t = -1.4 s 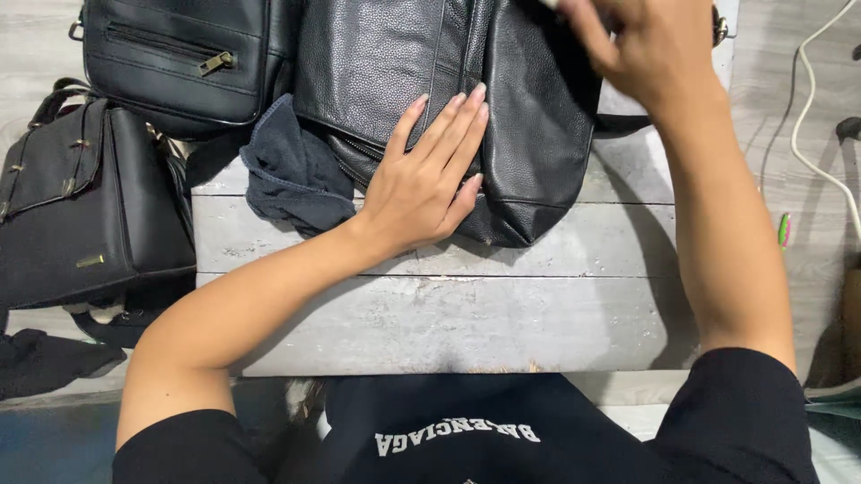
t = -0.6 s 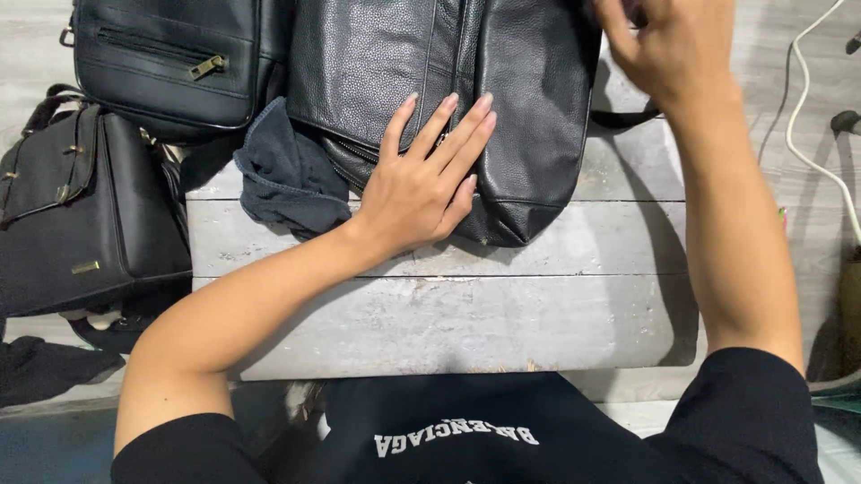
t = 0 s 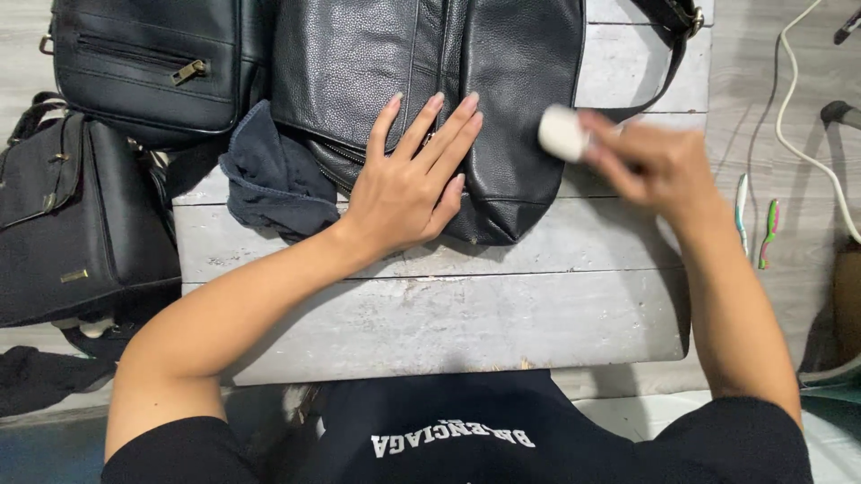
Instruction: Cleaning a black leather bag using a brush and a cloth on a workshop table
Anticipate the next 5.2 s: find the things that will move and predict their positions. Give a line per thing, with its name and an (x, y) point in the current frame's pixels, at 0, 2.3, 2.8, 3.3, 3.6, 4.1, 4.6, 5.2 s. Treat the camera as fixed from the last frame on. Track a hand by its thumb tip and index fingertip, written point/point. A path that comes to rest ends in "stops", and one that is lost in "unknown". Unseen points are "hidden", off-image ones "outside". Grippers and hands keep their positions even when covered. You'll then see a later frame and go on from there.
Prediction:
black pebbled leather bag: (430, 102) (430, 102) (430, 102) (427, 100) (429, 83) (427, 83) (429, 89) (430, 90)
white cleaning brush with dark bristles: (592, 142) hidden hidden hidden (564, 172) (551, 205) (576, 211) (566, 205)
left hand: (462, 179)/(480, 119) (456, 176)/(476, 118) (456, 173)/(475, 114) (486, 243)/(520, 173) (470, 201)/(508, 118) (495, 215)/(507, 118) (500, 217)/(508, 119) (507, 223)/(511, 120)
right hand: (592, 154)/(584, 124) (603, 9)/(607, 23) unknown

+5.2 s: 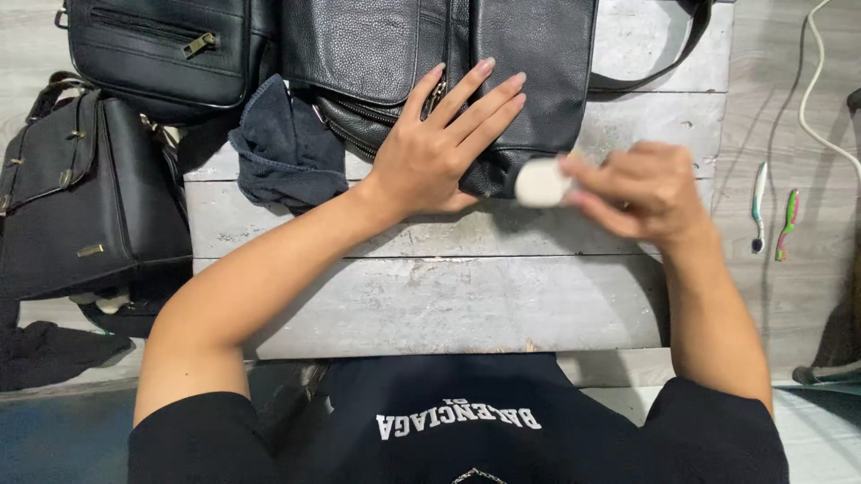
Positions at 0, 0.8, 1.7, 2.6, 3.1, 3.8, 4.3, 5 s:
black pebbled leather bag: (439, 67) (430, 62) (428, 58) (429, 52) (431, 54) (433, 59) (436, 64) (441, 51)
white cleaning brush with dark bristles: (576, 187) (499, 198) (490, 209) (565, 99) hidden hidden (586, 166) (633, 186)
left hand: (515, 204)/(520, 98) (512, 201)/(504, 92) (501, 195)/(489, 92) (501, 210)/(503, 119) (503, 204)/(503, 120) (493, 207)/(507, 124) (507, 211)/(500, 93) (334, 201)/(282, 133)
right hand: (570, 189)/(564, 164) (502, 211)/(499, 167) (487, 213)/(490, 171) (570, 101)/(557, 69) unknown

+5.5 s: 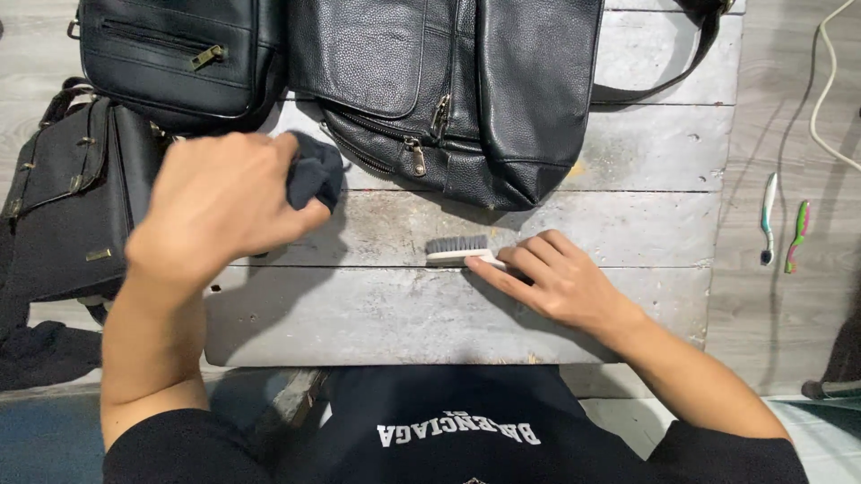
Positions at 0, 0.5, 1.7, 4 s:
white cleaning brush with dark bristles: (487, 255) (489, 292) stops
dark blue-grey cloth: (307, 172) (534, 116) (528, 10) (509, 9)
left hand: (321, 189)/(267, 174) (551, 165)/(553, 74) outside (478, 2)/(482, 17)
right hand: (505, 265)/(470, 259) (541, 169)/(526, 20) (512, 34)/(517, 6) (491, 19)/(514, 1)

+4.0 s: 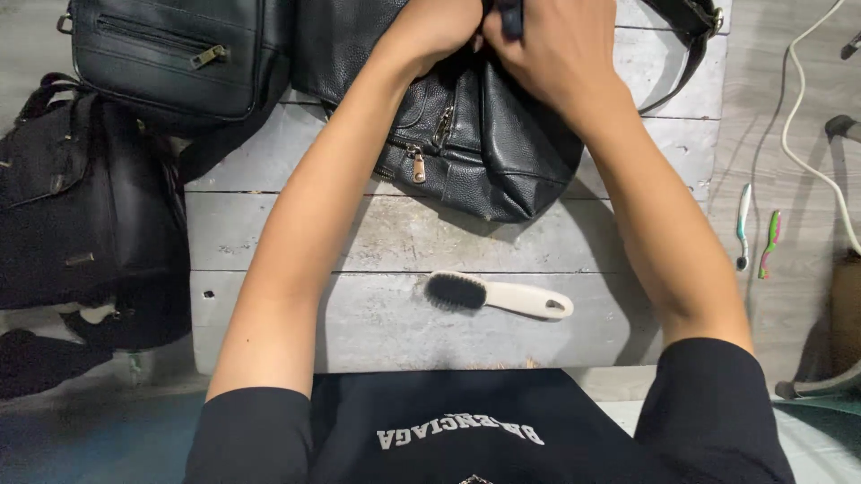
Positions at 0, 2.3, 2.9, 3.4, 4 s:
dark blue-grey cloth: (511, 20) (508, 50) (526, 96) (559, 92) (550, 35)
left hand: (478, 12)/(481, 27) (489, 14)/(493, 38) outside/(494, 33) outside/(495, 31) (580, 89)/outside
right hand: (496, 29)/(519, 13) (489, 60)/(503, 47) (505, 108)/(517, 76) (540, 101)/(553, 78) (603, 70)/outside

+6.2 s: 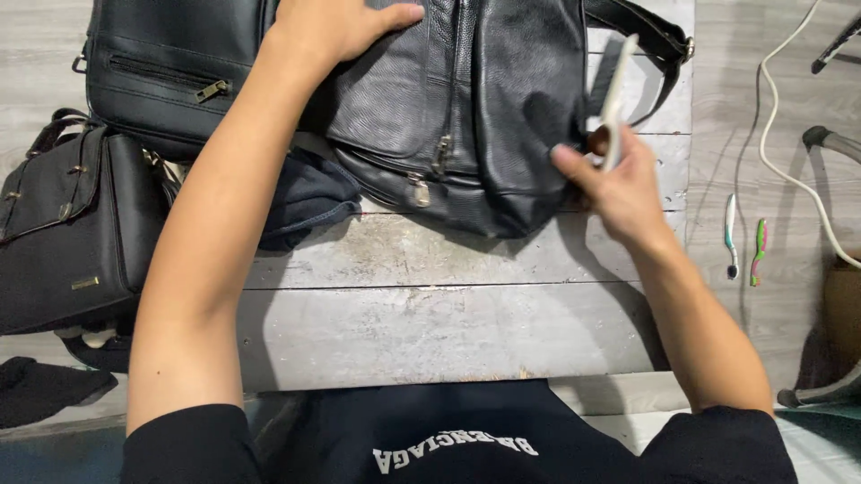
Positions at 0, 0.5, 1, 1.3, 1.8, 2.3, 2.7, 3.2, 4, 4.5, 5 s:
black pebbled leather bag: (460, 97) (478, 95) (470, 109) (471, 105) (474, 107) stops
white cleaning brush with dark bristles: (613, 102) (633, 42) (378, 21) (406, 132) (358, 94) (338, 40) (396, 115) (416, 171) (444, 160) (445, 121) (432, 30)
right hand: (557, 151)/(582, 143) (609, 65)/(632, 75) (401, 35)/(402, 24) (435, 149)/(390, 120) (383, 112)/(346, 86) (365, 49)/(352, 42) (423, 131)/(382, 105) (443, 187)/(398, 157) (450, 185)/(439, 137) (449, 151)/(441, 103) (445, 37)/(450, 34)

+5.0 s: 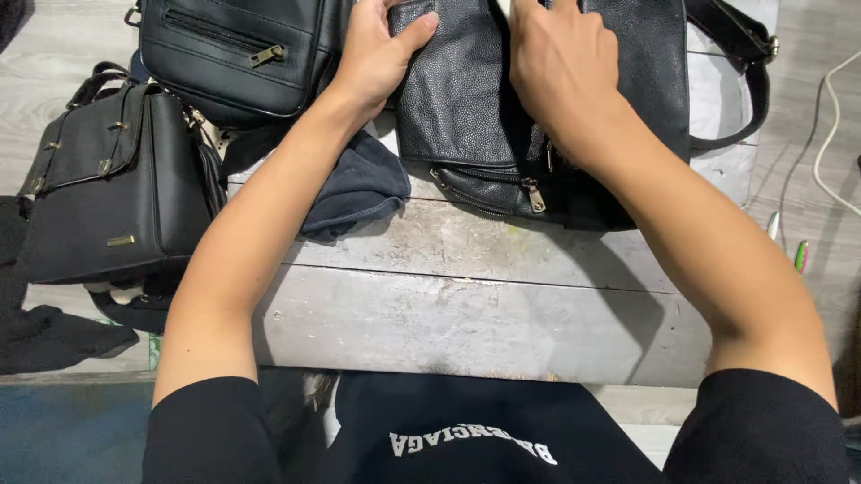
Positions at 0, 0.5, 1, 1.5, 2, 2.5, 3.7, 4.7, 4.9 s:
white cleaning brush with dark bristles: (511, 11) (503, 184) (476, 158) (489, 8) (430, 25) (519, 76) (478, 110) (520, 217) (481, 263)
left hand: (436, 18)/outside (433, 14)/outside (430, 15)/outside (435, 14)/outside outside outside outside outside (442, 7)/outside
right hand: (525, 20)/(529, 16) (518, 224)/(496, 167) (487, 185)/(464, 144) (494, 14)/(513, 24) (436, 49)/(428, 5) (523, 97)/(522, 57) (481, 137)/(474, 89) (536, 253)/(517, 206) (509, 266)/(465, 257)

